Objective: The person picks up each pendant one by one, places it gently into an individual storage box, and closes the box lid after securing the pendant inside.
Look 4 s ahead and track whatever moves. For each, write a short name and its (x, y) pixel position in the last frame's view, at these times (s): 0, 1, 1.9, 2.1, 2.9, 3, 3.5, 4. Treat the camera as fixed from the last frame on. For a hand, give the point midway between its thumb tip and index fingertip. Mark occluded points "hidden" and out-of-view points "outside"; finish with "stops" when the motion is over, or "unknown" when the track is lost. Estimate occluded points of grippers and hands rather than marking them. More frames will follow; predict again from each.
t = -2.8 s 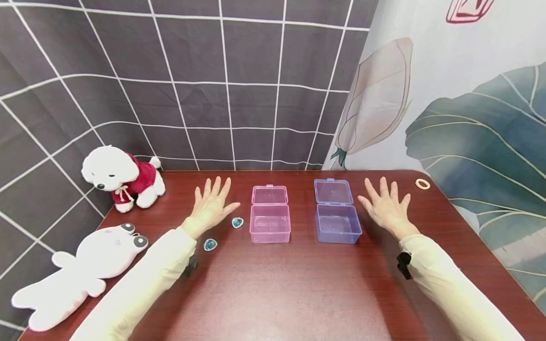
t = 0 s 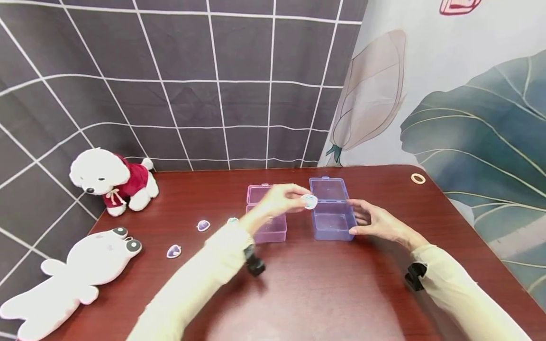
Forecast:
blue heart pendant: (310, 202) (345, 233) stops
blue heart pendant: (232, 221) (232, 221) (232, 221) (232, 221) (230, 216) (232, 202) (321, 198) (343, 213)
left hand: (311, 200) (346, 230) (265, 193) (238, 209) (235, 212) (238, 200) (321, 195) (346, 212)

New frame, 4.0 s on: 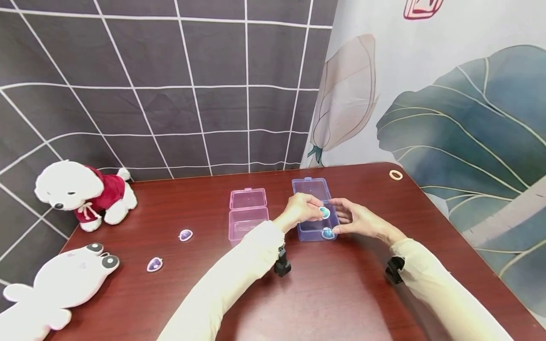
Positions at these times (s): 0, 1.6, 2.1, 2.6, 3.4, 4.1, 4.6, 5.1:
purple heart pendant: (154, 264) (154, 264) (154, 264) (154, 264) (153, 261) (219, 242) (260, 231) (259, 240)
left hand: (328, 212) (324, 220) (327, 212) (185, 227) (159, 260) unknown
right hand: (334, 218) (334, 219) (334, 218) (284, 213) (263, 222) stops

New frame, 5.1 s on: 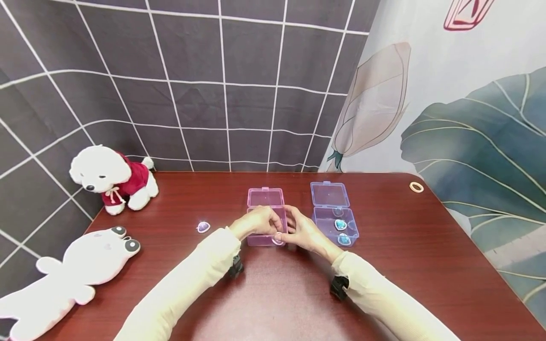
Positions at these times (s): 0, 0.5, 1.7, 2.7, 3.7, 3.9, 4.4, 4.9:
purple heart pendant: (203, 226) (203, 226) (278, 219) stops

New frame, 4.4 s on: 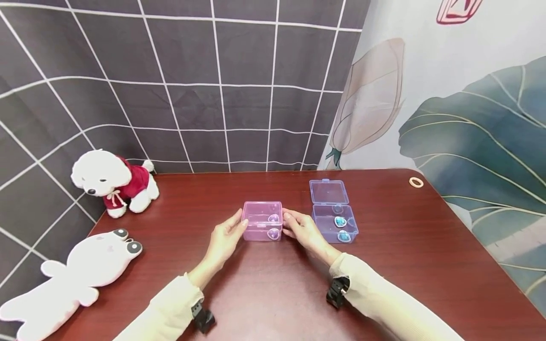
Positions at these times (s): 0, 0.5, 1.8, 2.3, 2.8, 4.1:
left hand: (248, 216) (247, 220) (311, 185) (319, 183) (325, 195) (314, 219)
right hand: (285, 214) (282, 217) (358, 220) (355, 222) (355, 222) (348, 216)

